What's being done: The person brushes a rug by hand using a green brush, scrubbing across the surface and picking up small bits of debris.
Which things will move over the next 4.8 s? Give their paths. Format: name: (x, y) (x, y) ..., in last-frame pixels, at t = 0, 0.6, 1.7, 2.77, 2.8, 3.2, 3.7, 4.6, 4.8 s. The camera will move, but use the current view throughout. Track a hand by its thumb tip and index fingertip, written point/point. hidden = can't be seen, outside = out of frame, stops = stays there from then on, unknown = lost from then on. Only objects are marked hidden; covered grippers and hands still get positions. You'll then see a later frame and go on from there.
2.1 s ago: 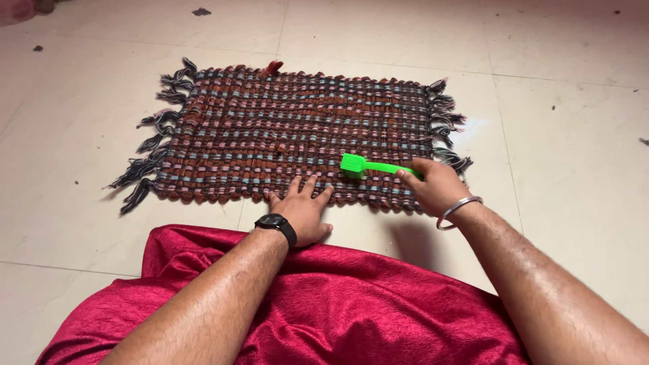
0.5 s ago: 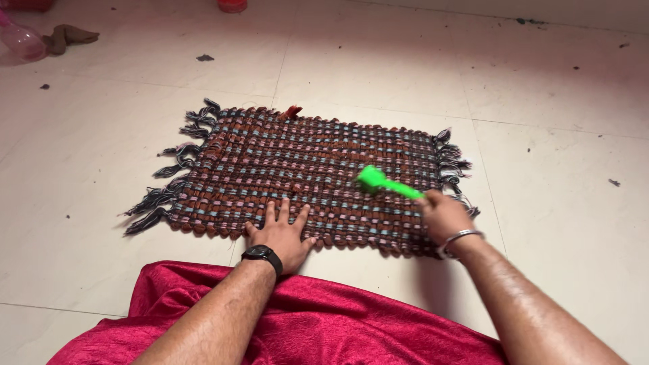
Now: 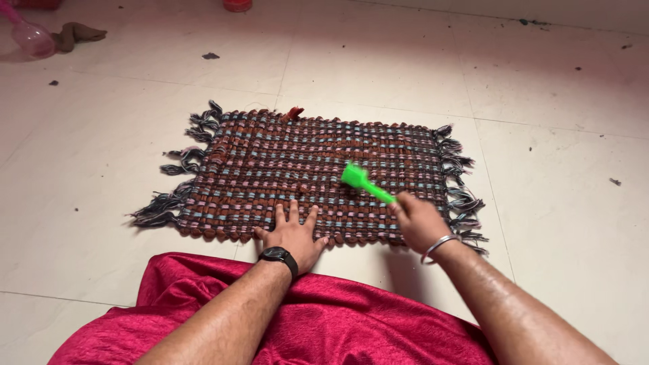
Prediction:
green scrub brush: (371, 188) (385, 168) (415, 172) (455, 152) (438, 146) (359, 168) (371, 146) (332, 168) (409, 147)
right hand: (397, 203)/(401, 211) (407, 194)/(410, 201) (431, 197)/(432, 202) (448, 173)/(451, 185) (435, 172)/(440, 184) (382, 192)/(387, 198) (384, 175)/(388, 186) (357, 185)/(360, 196) (423, 167)/(425, 177)

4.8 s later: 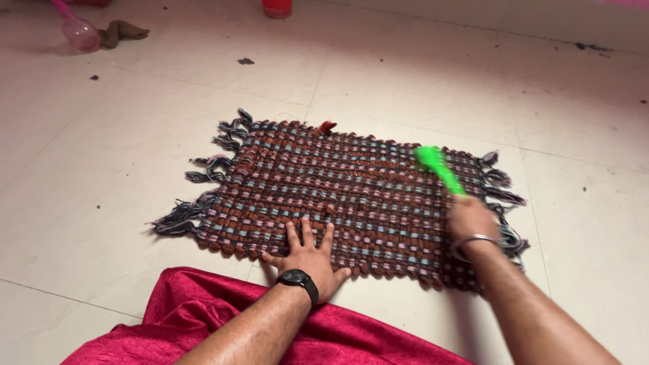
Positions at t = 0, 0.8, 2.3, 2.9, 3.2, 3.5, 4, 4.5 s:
green scrub brush: (444, 173) (436, 174) (334, 182) (305, 190) (260, 170) (315, 189) (232, 169) (264, 179)
left hand: (350, 273)/(330, 225) (349, 272)/(330, 224) (335, 205)/(337, 208) (291, 201)/(289, 194) (253, 186)/(253, 181) (300, 198)/(299, 193) (222, 181)/(222, 173) (243, 187)/(245, 182)
right hand: (460, 196)/(460, 207) (452, 196)/(453, 208) (353, 251)/(357, 231) (362, 259)/(383, 217) stops

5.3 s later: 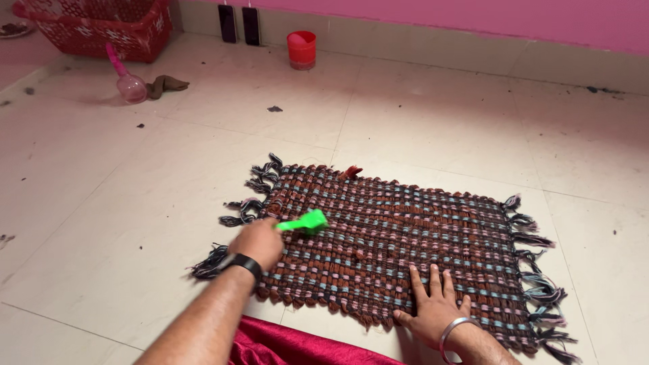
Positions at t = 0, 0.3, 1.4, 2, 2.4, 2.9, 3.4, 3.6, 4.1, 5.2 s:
green scrub brush: (294, 224) (268, 213) (320, 236) (346, 249) (253, 204) (328, 236) (309, 221) (349, 249) (252, 207) (341, 221)
left hand: (278, 232)/(278, 226) (259, 223)/(258, 220) (302, 238)/(302, 232) (329, 253)/(326, 251) (246, 213)/(243, 208) (312, 241)/(311, 235) (296, 232)/(296, 230) (329, 249)/(328, 245) (251, 217)/(248, 214) (325, 233)/(330, 220)

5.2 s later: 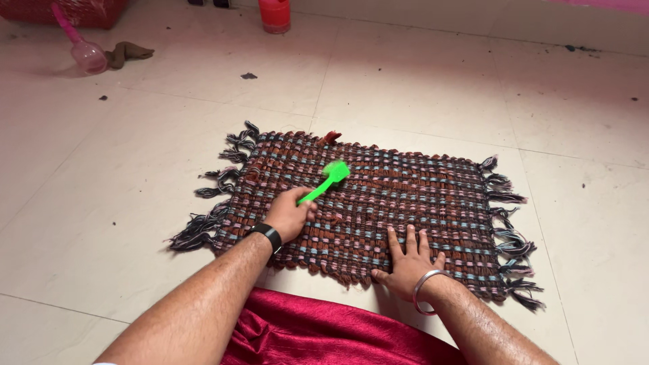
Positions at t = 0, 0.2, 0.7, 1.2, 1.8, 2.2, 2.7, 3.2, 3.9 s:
green scrub brush: (321, 188) (275, 173) (327, 197) (223, 177) (241, 211) (255, 196) (199, 225) (292, 231) (304, 199)
left hand: (306, 200)/(311, 188) (266, 190)/(268, 185) (300, 196)/(301, 202) (205, 184)/(206, 182) (210, 202)/(209, 199) (219, 190)/(223, 199) (170, 211)/(163, 218) (267, 209)/(261, 211) (267, 200)/(268, 203)

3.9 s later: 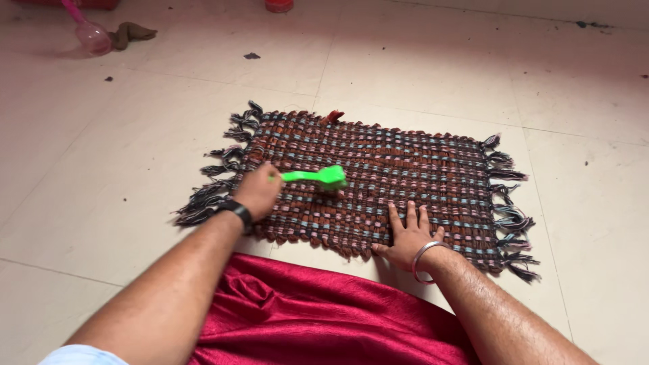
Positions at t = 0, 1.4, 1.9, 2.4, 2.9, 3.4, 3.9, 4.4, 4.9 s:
green scrub brush: (307, 176) (281, 147) (259, 142) (306, 153) (297, 144) (264, 137) (320, 135) (397, 192) (396, 216)
left hand: (271, 177)/(272, 180) (277, 167)/(275, 166) (253, 160)/(252, 162) (291, 170)/(287, 166) (287, 161)/(285, 163) (256, 152)/(249, 152) (291, 156)/(295, 157) (341, 209)/(351, 205) (385, 199)/(373, 183)
right hand: (374, 249)/(392, 205) (372, 250)/(391, 205) (374, 249)/(391, 204) (373, 249)/(391, 204) (373, 249)/(391, 205) (374, 249)/(392, 204) (373, 246)/(393, 204) (426, 186)/(422, 176) (421, 200)/(406, 182)

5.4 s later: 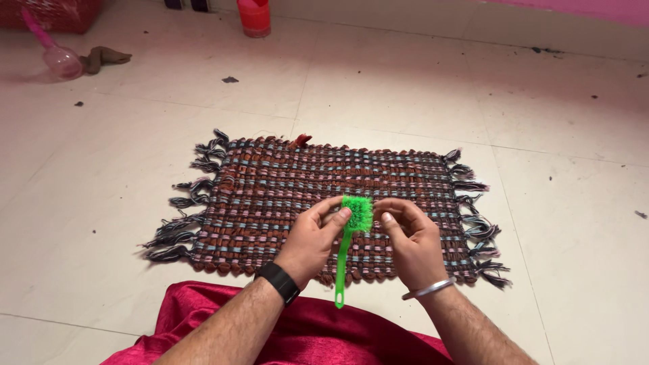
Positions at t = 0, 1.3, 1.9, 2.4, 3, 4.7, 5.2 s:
green scrub brush: (348, 240) (346, 251) (346, 251) (345, 251) (338, 249) stops
left hand: (347, 211)/(351, 201) (356, 224)/(360, 210) (350, 218)/(358, 212) (354, 221)/(357, 212) (347, 218)/(352, 212) (344, 220)/(350, 216) (329, 213)/(340, 216)
right hand: (382, 218)/(376, 207) (380, 220)/(377, 211) (388, 212)/(385, 214) (369, 230)/(367, 223) (373, 223)/(370, 224) (470, 228)/(454, 238) (635, 306)/(634, 307)

